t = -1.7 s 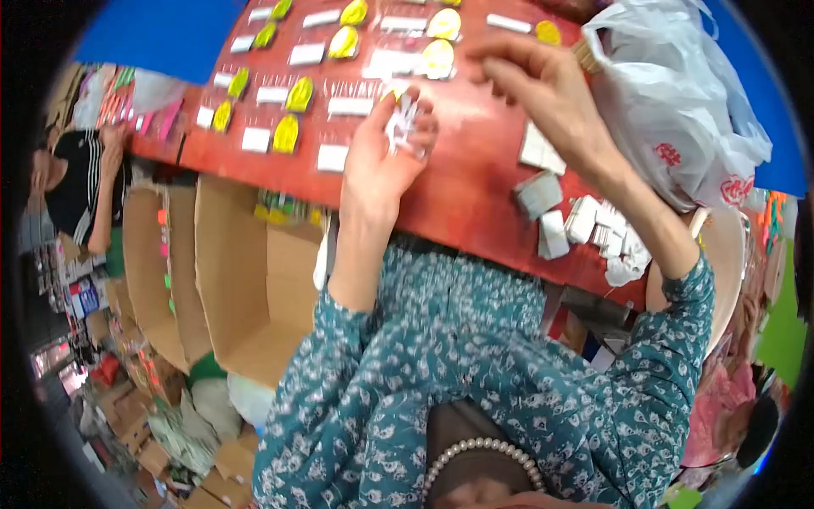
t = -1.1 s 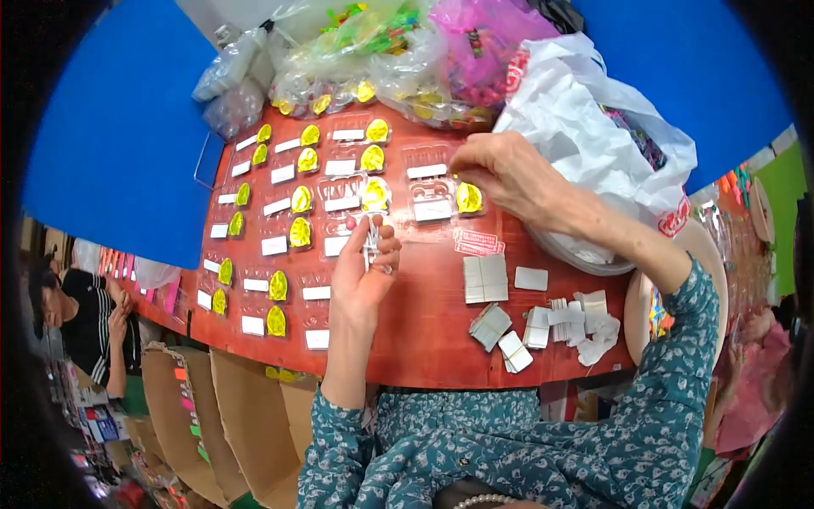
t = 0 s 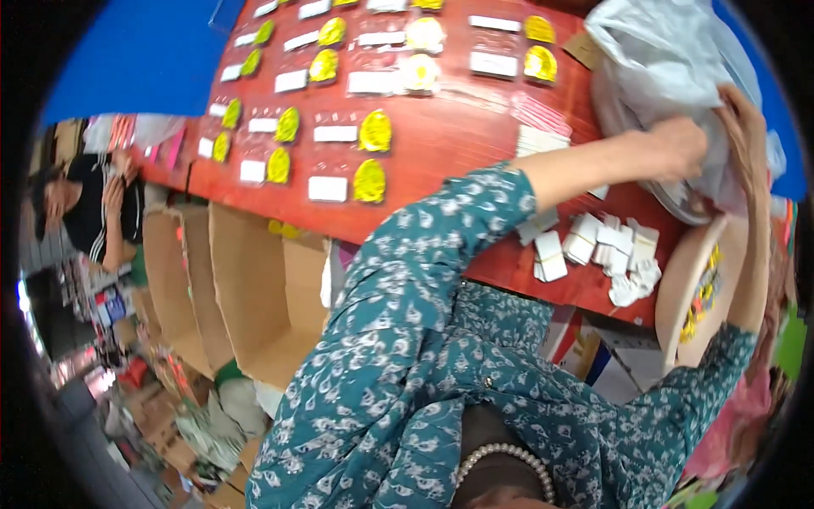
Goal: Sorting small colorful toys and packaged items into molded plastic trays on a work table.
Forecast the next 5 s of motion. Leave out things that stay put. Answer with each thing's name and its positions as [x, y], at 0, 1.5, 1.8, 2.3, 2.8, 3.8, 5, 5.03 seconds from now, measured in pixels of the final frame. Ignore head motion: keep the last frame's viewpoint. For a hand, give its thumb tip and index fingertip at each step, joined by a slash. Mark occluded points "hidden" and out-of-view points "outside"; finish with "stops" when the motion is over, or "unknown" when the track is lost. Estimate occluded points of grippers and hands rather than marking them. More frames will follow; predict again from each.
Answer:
white plastic bag with red print: [668, 89] [665, 87] [683, 110] [676, 109] [699, 87] stops
bunch of colorful candy packets: hidden hidden hidden hidden hidden [722, 78] [691, 45] [679, 55]
left hand: [697, 177]/[686, 162] [636, 182]/[634, 173] [579, 219]/[589, 206] [504, 202]/[510, 189] [500, 190]/[505, 177] [550, 217]/[561, 208] [573, 87]/[582, 59] [555, 83]/[579, 59]
right hand: [719, 100]/[720, 92] [726, 104]/[729, 108] [735, 127]/[729, 119] [734, 107]/[733, 103] [737, 101]/[736, 96] [722, 84]/[717, 68] [725, 31]/[710, 11] [698, 40]/[681, 17]

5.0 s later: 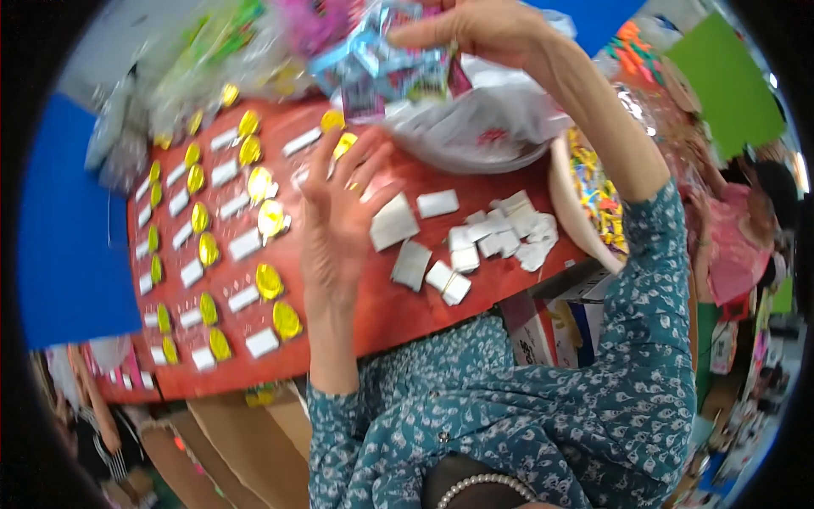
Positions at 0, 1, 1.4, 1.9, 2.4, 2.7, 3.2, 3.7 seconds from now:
bunch of colorful candy packets: [385, 64] [328, 264] [330, 263] [343, 264] [347, 269] [348, 269] [348, 265] [344, 277]
purple candy packet: hidden [314, 174] [314, 175] [296, 186] stops
blue candy packet: hidden hidden hidden [304, 254] [270, 215] [225, 215] [236, 247] [236, 247]
left hand: [298, 192]/[335, 138] [304, 256]/[316, 246] [307, 256]/[320, 245] [324, 255]/[324, 243] [324, 256]/[329, 242] [323, 256]/[330, 241] [322, 258]/[324, 240] [319, 263]/[318, 245]
right hand: [384, 37]/[369, 30] [326, 154]/[328, 151] [324, 157]/[321, 154] [312, 245]/[309, 236] [287, 193]/[287, 192] [241, 196]/[244, 189] [249, 211]/[255, 203] [290, 221]/[297, 215]

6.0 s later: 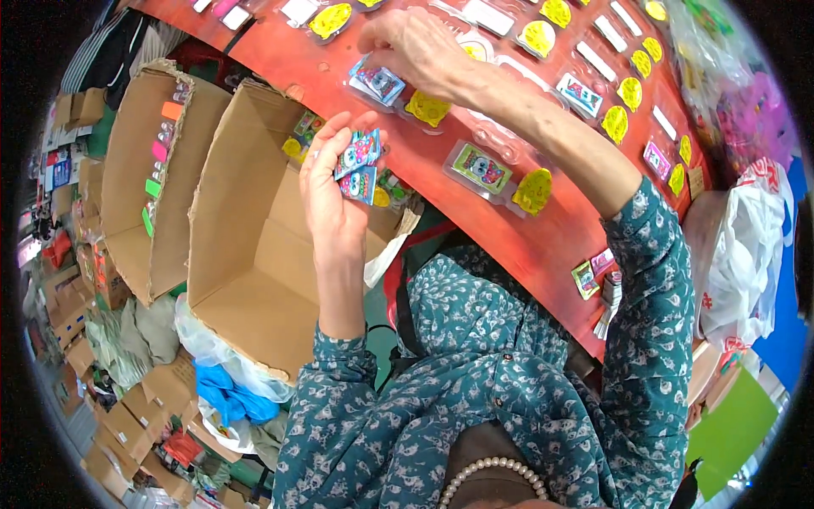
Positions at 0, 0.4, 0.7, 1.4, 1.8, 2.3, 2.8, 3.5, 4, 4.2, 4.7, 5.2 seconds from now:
bunch of colorful candy packets: [359, 165] [363, 150] [361, 142] [365, 147] [360, 144] [356, 144] [352, 143] [389, 118] [303, 95] [308, 80] [315, 71] [313, 60]
blue candy packet: hidden hidden hidden [409, 79] [504, 8] [491, 21] [484, 21] [495, 23] stops
blue candy packet: hidden hidden hidden hidden hidden hidden hidden [379, 87] [302, 1] [304, 10] stops
left hand: [342, 129]/[346, 117] [344, 121]/[345, 106] [344, 111]/[345, 99] [342, 108]/[349, 105] [338, 108]/[344, 105] [336, 107]/[342, 104] [333, 107]/[341, 102] [339, 73]/[368, 72] [276, 68]/[286, 64] [277, 57]/[286, 53] [285, 49]/[290, 45] [276, 41]/[284, 41]
right hand: [374, 54]/[365, 44] [384, 68]/[380, 59] [386, 68]/[381, 62] [436, 47]/[436, 52] outside [488, 0]/outside [489, 8]/outside [388, 65]/[392, 69] outside outside [316, 6]/[329, 1] [323, 49]/[337, 49]

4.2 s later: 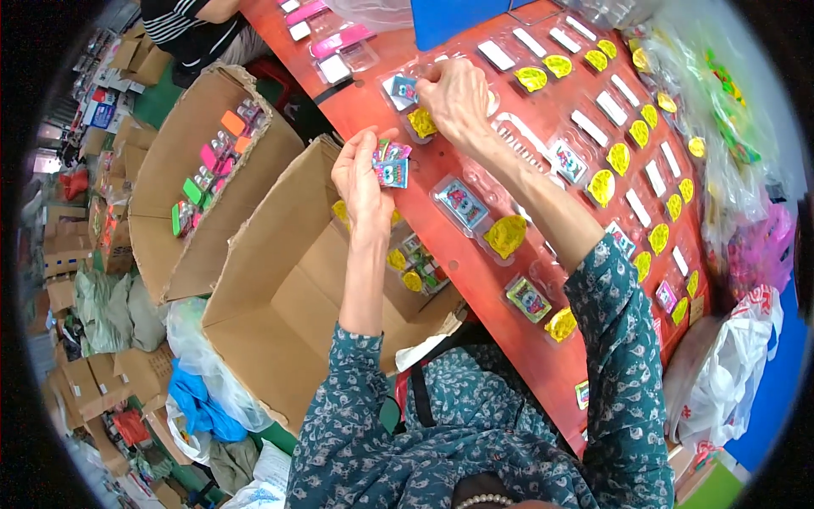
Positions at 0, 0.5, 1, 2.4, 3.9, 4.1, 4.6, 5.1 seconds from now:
bunch of colorful candy packets: [390, 164] [399, 157] [405, 151] [438, 130] [484, 153] [489, 140] [486, 165] [550, 151]
blue candy packet: hidden hidden [416, 168] [504, 54] stops
purple candy packet: hidden hidden hidden [471, 133] [559, 37] stops
blue candy packet: hidden hidden hidden hidden hidden hidden [623, 103] [579, 135]
left hand: [368, 131]/[375, 128] [376, 124]/[381, 121] [377, 118]/[382, 120] [447, 111]/[441, 98] [480, 135]/[475, 117] [485, 125]/[478, 111] [500, 140]/[498, 128] [577, 131]/[570, 131]
right hand: [427, 81]/[428, 77] [414, 88]/[425, 86] [424, 151]/[432, 151] [487, 124]/[483, 124] [559, 30]/[565, 30] [533, 46]/[530, 56] [620, 82]/[618, 82] [590, 124]/[593, 124]

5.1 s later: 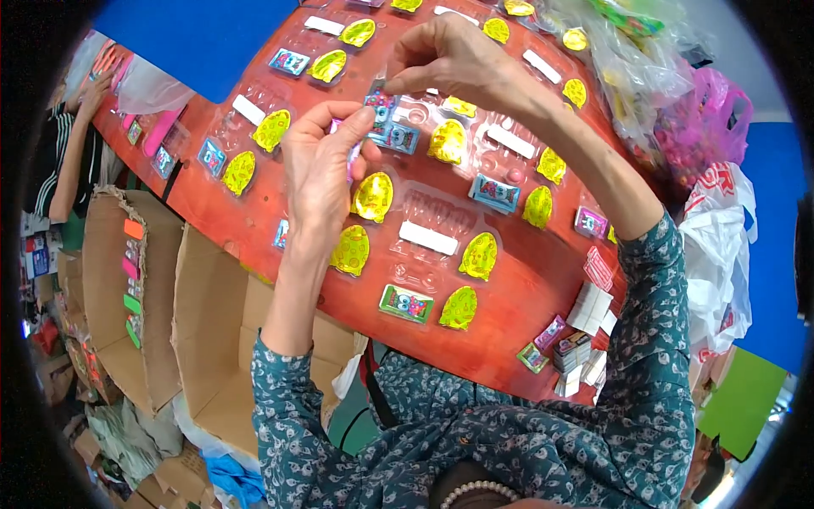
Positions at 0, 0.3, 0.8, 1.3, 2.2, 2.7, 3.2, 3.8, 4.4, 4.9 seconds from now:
bunch of colorful candy packets: [350, 146] [361, 136] [312, 148] [347, 163] hidden hidden hidden hidden hidden hidden
blue candy packet: [379, 108] [395, 96] [444, 38] [431, 47] [408, 64] [406, 65] [412, 68] [414, 40] [429, 50] [427, 47]
purple candy packet: hidden hidden [310, 146] [360, 130] [524, 94] [516, 93] [510, 90] [513, 93] [500, 85] hidden
green candy packet: hidden hidden [322, 158] [338, 181] hidden hidden hidden hidden hidden hidden
left hand: [370, 107]/[367, 109] [382, 101]/[379, 99] [293, 122]/[316, 106] [352, 143]/[347, 126] [407, 47]/[399, 41] [398, 59]/[391, 52] [408, 64]/[400, 54] [407, 29]/[401, 31] [420, 38]/[415, 34] [478, 20]/[476, 55]
right hand: [387, 88]/[395, 85] [410, 57]/[411, 59] [452, 19]/[462, 25] [396, 62]/[405, 64] [542, 97]/[543, 90] [537, 99]/[543, 93] [535, 96]/[538, 93] [536, 95]/[535, 89] [527, 86]/[523, 79] [506, 58]/[498, 53]

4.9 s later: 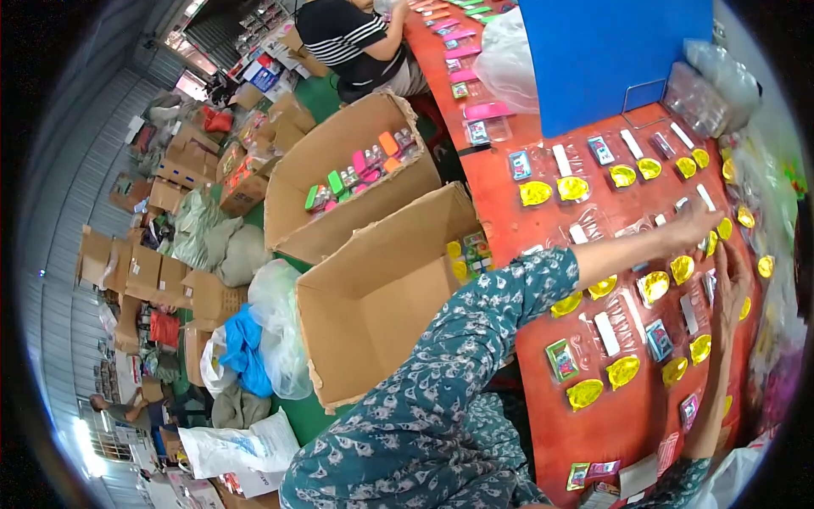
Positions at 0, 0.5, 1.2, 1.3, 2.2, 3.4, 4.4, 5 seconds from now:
green candy packet: [577, 476] [577, 476] [577, 476] [577, 476] [577, 476] [589, 467] [594, 460] [594, 460]
left hand: [720, 213]/[707, 237] [708, 327]/[711, 321] [588, 412]/[593, 410] [585, 419]/[590, 418] [577, 462]/[591, 455] [577, 463]/[602, 456] [588, 430]/[601, 422] [578, 450]/[598, 437]
right hand: [721, 251]/[719, 244] [724, 319]/[720, 324] unknown

